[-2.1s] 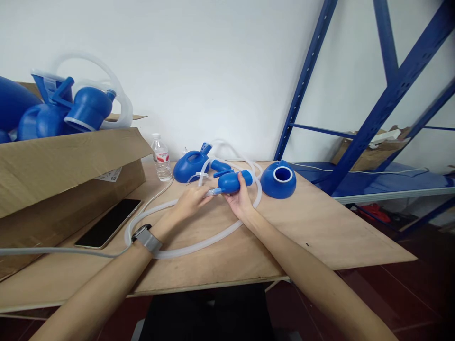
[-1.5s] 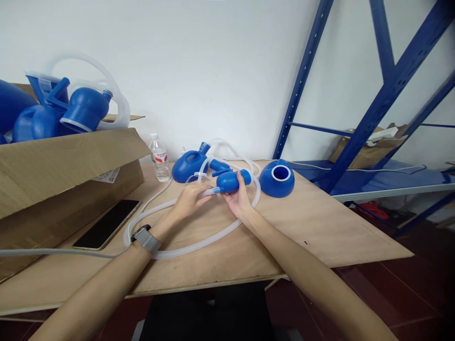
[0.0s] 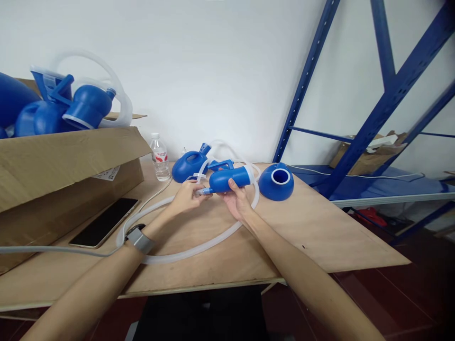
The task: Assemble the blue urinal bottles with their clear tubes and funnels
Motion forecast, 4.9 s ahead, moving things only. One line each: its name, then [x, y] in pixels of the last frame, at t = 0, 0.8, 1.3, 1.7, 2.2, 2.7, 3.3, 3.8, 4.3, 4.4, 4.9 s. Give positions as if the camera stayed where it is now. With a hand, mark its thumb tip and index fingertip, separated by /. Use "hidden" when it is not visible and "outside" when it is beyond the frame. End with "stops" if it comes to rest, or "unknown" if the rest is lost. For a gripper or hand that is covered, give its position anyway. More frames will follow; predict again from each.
left hand: [211, 195]/[208, 198] [209, 189]/[209, 182] [209, 195]/[209, 191] [209, 192]/[209, 188] [209, 189]/[208, 191] [210, 186]/[211, 188] [211, 189]/[212, 191] [210, 191]/[208, 190] [207, 194]/[205, 193] [206, 195]/[204, 196] [203, 198]/[201, 195]
right hand: [229, 178]/[232, 165] [235, 173]/[230, 171] [232, 175]/[227, 173] [228, 176]/[228, 172] [227, 177]/[227, 173] [227, 177]/[225, 175] [224, 183]/[227, 170] stops

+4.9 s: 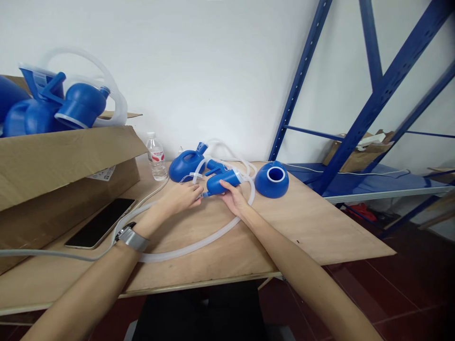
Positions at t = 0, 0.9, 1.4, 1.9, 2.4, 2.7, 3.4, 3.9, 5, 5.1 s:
blue funnel with handle: [223, 181] [230, 181] [230, 181] [221, 181] [216, 188] [223, 196] [227, 193] stops
blue urinal bottle: [272, 180] [272, 180] [272, 180] [272, 180] [272, 180] [272, 184] [274, 206] [273, 207] stops
clear corrugated tube: [211, 239] [213, 238] [213, 238] [213, 238] [214, 238] [215, 239] [216, 229] [209, 225] stops
left hand: [200, 197]/[199, 194] [204, 197]/[205, 200] [206, 194]/[204, 194] [204, 195]/[207, 184] [201, 196]/[203, 194] [201, 199]/[207, 194] [208, 167]/[202, 171] [229, 159]/[225, 163] [235, 180]/[239, 163] [236, 180]/[241, 166]
right hand: [220, 181]/[224, 170] [220, 179]/[224, 173] [221, 177]/[224, 172] [220, 176]/[217, 175] [266, 178]/[272, 163] [270, 187]/[274, 168] [260, 204]/[259, 186] [243, 192]/[254, 184] stops

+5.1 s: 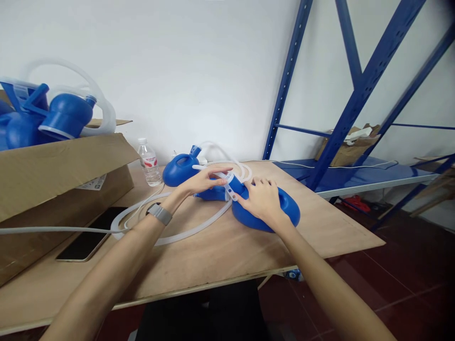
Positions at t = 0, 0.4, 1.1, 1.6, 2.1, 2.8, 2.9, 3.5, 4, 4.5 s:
blue urinal bottle: [266, 208] [265, 209] [267, 209] [266, 209] [263, 209] [262, 209] [262, 208] [263, 209] [264, 207] [289, 198]
clear corrugated tube: [205, 224] [205, 224] [206, 226] [206, 228] [214, 254] [216, 261] [215, 260] [217, 259] [218, 259] [256, 261]
left hand: [228, 181]/[233, 167] [232, 173]/[232, 177] [232, 175]/[238, 175] [235, 175]/[234, 174] [243, 178]/[239, 181] [244, 180]/[236, 180] [242, 180]/[235, 180] [242, 178]/[235, 180] [246, 177]/[243, 169] [175, 330]/[197, 262]
right hand: [234, 192]/[245, 185] [232, 191]/[245, 186] [233, 190]/[244, 187] [232, 191]/[244, 183] [245, 184]/[243, 184] [244, 185]/[247, 186] [244, 185]/[247, 186] [244, 185]/[249, 186] [246, 181]/[252, 184] [273, 171]/[279, 176]

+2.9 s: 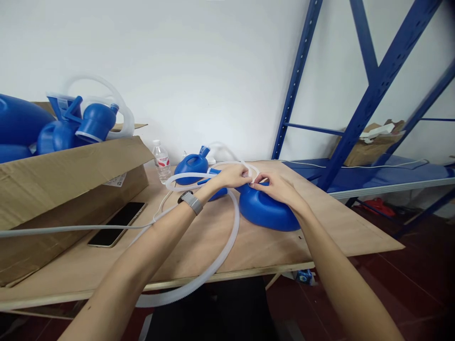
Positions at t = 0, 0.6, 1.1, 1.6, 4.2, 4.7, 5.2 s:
blue funnel with handle: [218, 192] [218, 192] [218, 192] [218, 192] [263, 163] [248, 167] [248, 167]
blue urinal bottle: [269, 207] [270, 208] [271, 205] [296, 198] [303, 179] [295, 177] [286, 175]
clear corrugated tube: [223, 255] [225, 254] [226, 254] [262, 255] [289, 157] [258, 183] [258, 183]
left hand: [249, 179]/[242, 179] [249, 178]/[242, 179] [253, 176]/[250, 168] [187, 310]/[206, 253] [249, 159]/[251, 162] [197, 173]/[188, 158] [200, 170]/[191, 159]
right hand: [251, 184]/[254, 185] [251, 184]/[256, 185] [253, 180]/[259, 183] [280, 171]/[287, 176] [297, 161]/[303, 167] unknown

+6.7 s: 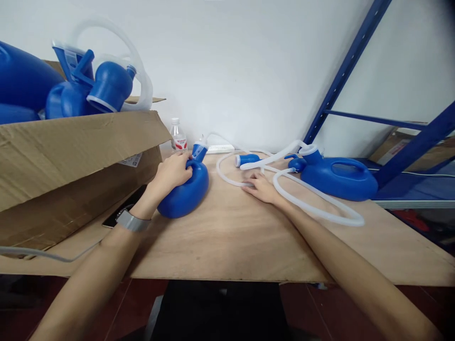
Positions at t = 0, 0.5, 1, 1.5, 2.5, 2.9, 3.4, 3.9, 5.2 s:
blue funnel with handle: [249, 161] [233, 170] [237, 167] [237, 168] [245, 180] [243, 183] [240, 186] [253, 176] [247, 182]
clear corrugated tube: [229, 180] [240, 155] stops
translucent funnel cap with ring: [237, 161] [221, 173] [225, 169] [226, 170] [243, 181] [240, 185] [235, 188] [226, 191] [220, 201]
left hand: [190, 167]/[195, 159] [210, 174]/[215, 166] [228, 179]/[226, 165] [233, 173]/[230, 165] [245, 195]/[240, 171] [248, 198]/[245, 171] [245, 196]/[245, 178] [220, 191]/[229, 179] [242, 186]/[235, 188]
right hand: [243, 186]/[243, 183] [242, 195]/[234, 169] [254, 164]/[266, 149] [250, 174]/[255, 155] [239, 187]/[239, 169] [240, 188]/[237, 171] [236, 189]/[233, 176] [247, 183]/[249, 169] [242, 186]/[243, 173]

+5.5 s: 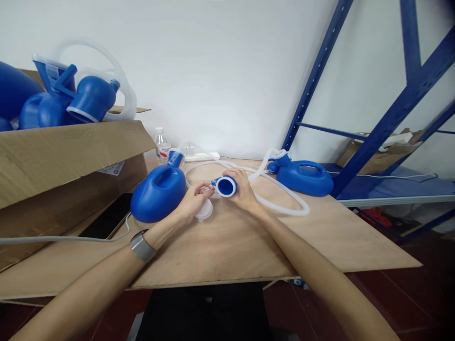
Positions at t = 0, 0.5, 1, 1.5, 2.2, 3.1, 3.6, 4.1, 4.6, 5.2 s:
blue funnel with handle: [226, 187] [225, 188] [222, 191] [219, 193] [223, 191] [208, 183] [209, 186] [210, 188] [212, 188] [215, 191]
clear corrugated tube: [211, 163] [211, 163] [211, 163] [211, 163] [211, 163] [211, 163] [218, 162] [219, 162] [221, 160] [223, 161]
translucent funnel cap with ring: [204, 208] [201, 202] [219, 193] [214, 196] [205, 205] [205, 210] [205, 210] [205, 210] [205, 210] hidden
left hand: [217, 190]/[214, 190] [207, 192]/[206, 179] [222, 201]/[220, 200] [216, 205]/[216, 210] [220, 205]/[213, 193] [206, 188]/[203, 176] [207, 192]/[205, 178] [214, 190]/[205, 182] [214, 194]/[208, 185] [217, 199]/[212, 188]
right hand: [221, 190]/[220, 178] [219, 191]/[220, 177] [218, 195]/[216, 181] [218, 197]/[209, 184] [221, 195]/[221, 179] [239, 181]/[238, 172] [229, 182]/[224, 179] [229, 180]/[225, 181] [226, 180]/[224, 181] [227, 180]/[235, 192]

